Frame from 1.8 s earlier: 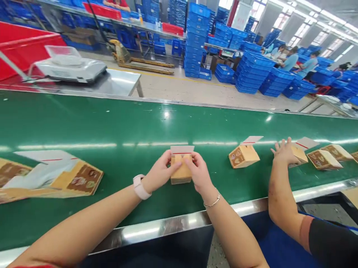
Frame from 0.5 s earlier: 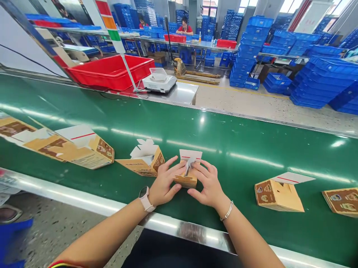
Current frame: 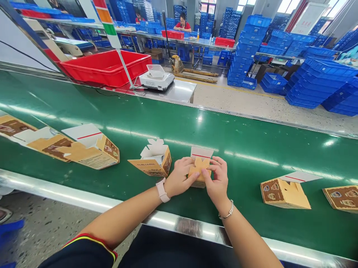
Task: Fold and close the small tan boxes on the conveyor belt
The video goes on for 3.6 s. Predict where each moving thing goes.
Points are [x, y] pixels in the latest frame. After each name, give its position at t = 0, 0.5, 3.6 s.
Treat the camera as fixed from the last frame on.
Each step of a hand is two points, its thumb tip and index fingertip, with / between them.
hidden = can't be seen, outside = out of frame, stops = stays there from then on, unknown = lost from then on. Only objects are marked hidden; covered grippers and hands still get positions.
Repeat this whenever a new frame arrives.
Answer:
small tan box: [200, 170] [203, 173] [267, 197]
small tan box: [153, 161] [153, 161] [207, 187]
left hand: [198, 173]/[201, 170] [206, 169]/[206, 160] unknown
right hand: [202, 169]/[205, 169] [203, 171]/[209, 162] [204, 181]/[213, 173]

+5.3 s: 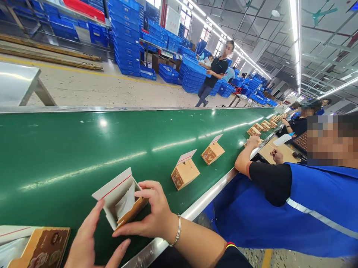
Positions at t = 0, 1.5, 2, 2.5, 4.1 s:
small tan box: [122, 203] [173, 179] [186, 176] stops
small tan box: [35, 248] [35, 248] [35, 248] [145, 187] [186, 167]
left hand: [121, 237]/[97, 211] [171, 184]/[163, 172] unknown
right hand: [103, 246]/[130, 194] [174, 174]/[179, 166] [133, 221]/[147, 183] [144, 194]/[145, 196] [160, 209]/[159, 195]

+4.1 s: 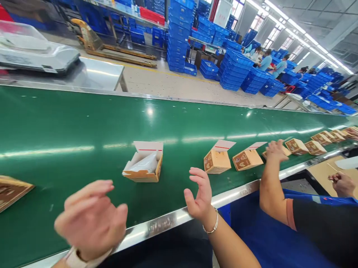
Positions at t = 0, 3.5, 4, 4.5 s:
small tan box: [12, 192] [133, 174] [149, 169] [169, 157]
right hand: [187, 190]/[189, 178] [124, 206]/[138, 201] [136, 196]/[150, 182] [168, 169]/[182, 151]

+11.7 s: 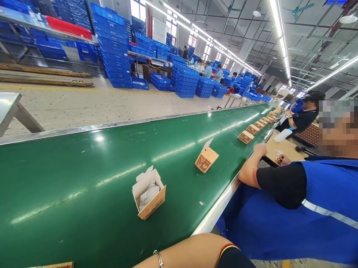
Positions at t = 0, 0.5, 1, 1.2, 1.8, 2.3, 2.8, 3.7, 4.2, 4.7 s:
small tan box: [149, 194] [149, 194] [149, 194] [149, 194] [149, 194] [207, 175] [211, 172] [225, 156] stops
small tan box: [58, 265] [58, 265] [58, 265] [58, 265] [58, 265] [58, 265] [58, 265] [197, 192] [203, 182] [210, 177]

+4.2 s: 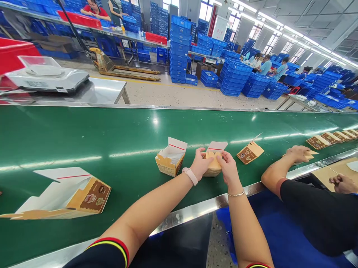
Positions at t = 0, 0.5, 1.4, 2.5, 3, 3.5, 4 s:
small tan box: [213, 162] [223, 163] [246, 155] stops
small tan box: [171, 159] [171, 159] [203, 157] [220, 154] stops
small tan box: [70, 196] [70, 196] [70, 196] [70, 196] [182, 172] [192, 166] [202, 165]
right hand: [216, 155]/[217, 151] [219, 157]/[221, 155] [205, 153]/[205, 154] [198, 182]/[199, 167] [185, 172]/[184, 175] [202, 161]/[213, 162] [210, 157]/[212, 155]

